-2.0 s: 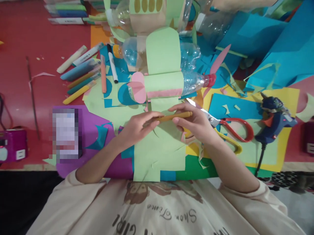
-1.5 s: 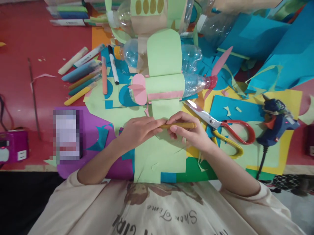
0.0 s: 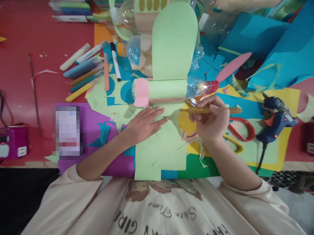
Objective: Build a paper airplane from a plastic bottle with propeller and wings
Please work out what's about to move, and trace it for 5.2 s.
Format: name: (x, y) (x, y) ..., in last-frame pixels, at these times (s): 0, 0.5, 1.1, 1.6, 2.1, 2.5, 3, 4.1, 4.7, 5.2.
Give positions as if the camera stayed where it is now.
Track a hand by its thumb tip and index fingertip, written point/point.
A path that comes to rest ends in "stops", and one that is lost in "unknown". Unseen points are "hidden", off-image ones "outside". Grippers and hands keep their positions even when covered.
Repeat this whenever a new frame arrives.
mustard yellow marker: (210, 111) (196, 110) (199, 108) (200, 109) (177, 116) (175, 117) (179, 117) (198, 117) (219, 112) (208, 87)
left hand: (158, 126)/(167, 120) (157, 126)/(166, 121) (155, 125)/(169, 126) (158, 126)/(167, 122) (159, 127)/(163, 126) (159, 128)/(163, 126) (159, 128)/(163, 127) (157, 127)/(165, 125) (158, 128)/(165, 123) (167, 90)/(171, 80)
right hand: (209, 100)/(203, 111) (197, 103)/(181, 100) (201, 98)/(184, 99) (198, 101)/(184, 106) (166, 115)/(166, 116) (164, 117)/(162, 118) (168, 117)/(167, 119) (186, 114)/(187, 119) (212, 106)/(199, 111) (191, 94)/(192, 86)

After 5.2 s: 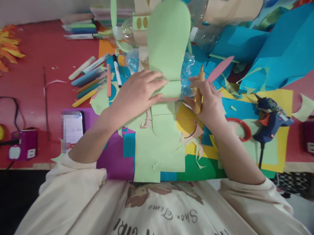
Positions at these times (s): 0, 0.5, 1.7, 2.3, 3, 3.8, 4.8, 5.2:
mustard yellow marker: (200, 90) (199, 93) (190, 87) (211, 105) (193, 121) (188, 124) (184, 128) (183, 130)
bottle airplane with green wings and pink propeller: (169, 88) (167, 95) (163, 89) (165, 88) stops
left hand: (162, 94)/(166, 85) (160, 74)/(161, 86) (146, 75)/(146, 74) (160, 121)/(161, 105) (160, 122)/(162, 105) (160, 122)/(162, 105) (159, 118)/(164, 106) (160, 118)/(164, 105)
right hand: (185, 97)/(185, 90) (185, 103)/(183, 95) (182, 97)/(178, 86) (193, 101)/(193, 96) (180, 117)/(181, 117) (176, 120)/(177, 122) (172, 124)/(175, 127) (171, 126)/(173, 129)

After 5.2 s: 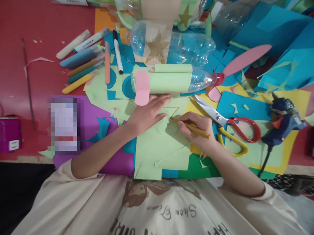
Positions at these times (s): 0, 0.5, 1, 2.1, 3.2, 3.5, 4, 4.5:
mustard yellow marker: (191, 128) (186, 134) (183, 137) (205, 118) (188, 106) (188, 105) (187, 108) (187, 112)
left hand: (164, 113)/(170, 99) (164, 113)/(170, 98) (164, 112)/(170, 99) (164, 113)/(169, 100) (161, 113)/(163, 93) stops
right hand: (178, 123)/(180, 127) (173, 128)/(175, 133) (169, 132)/(169, 135) (202, 110)/(185, 103) (177, 103)/(179, 101) (177, 104)/(176, 101) (175, 105)/(174, 106) (175, 108)/(174, 112)

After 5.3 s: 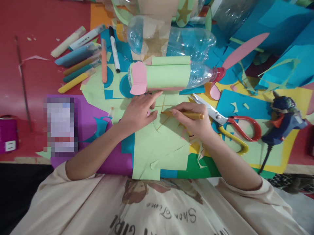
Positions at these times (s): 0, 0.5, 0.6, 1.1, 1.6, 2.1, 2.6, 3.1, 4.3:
mustard yellow marker: (185, 115) (182, 120) (181, 121) (179, 126) (193, 107) (187, 103) (189, 107) (192, 111) (196, 118)
right hand: (171, 111)/(172, 118) (169, 118)/(174, 124) (169, 118)/(174, 126) (167, 123)/(175, 132) (181, 102)/(178, 103) (176, 101)/(174, 99) (178, 104)/(175, 105) (183, 110)/(181, 113) (185, 120)/(194, 124)

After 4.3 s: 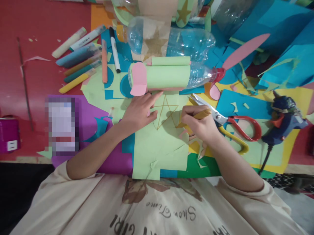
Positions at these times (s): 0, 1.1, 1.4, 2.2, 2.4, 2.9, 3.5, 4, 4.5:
mustard yellow marker: (196, 117) (173, 116) (173, 116) (182, 120) (185, 120) (192, 121) (196, 120) (214, 113) (197, 109)
right hand: (185, 119)/(193, 124) (162, 115)/(163, 113) (163, 115)/(163, 116) (170, 117)/(173, 121) (173, 118)/(177, 123) (183, 122)/(190, 127) (187, 123)/(197, 126) (201, 106)/(196, 113) (198, 96)/(179, 90)

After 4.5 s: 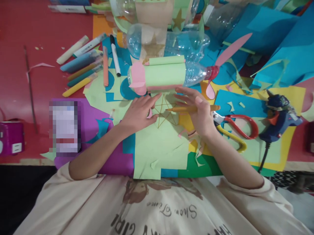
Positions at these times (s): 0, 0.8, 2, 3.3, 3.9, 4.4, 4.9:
mustard yellow marker: (194, 109) (183, 122) (181, 130) (187, 125) (183, 121) (183, 126) (186, 122)
right hand: (194, 96)/(177, 91) (171, 121)/(170, 120) (170, 128)/(169, 133) (170, 122)/(172, 127) (168, 119)/(168, 120) (168, 124)/(169, 130) (170, 119)/(170, 121)

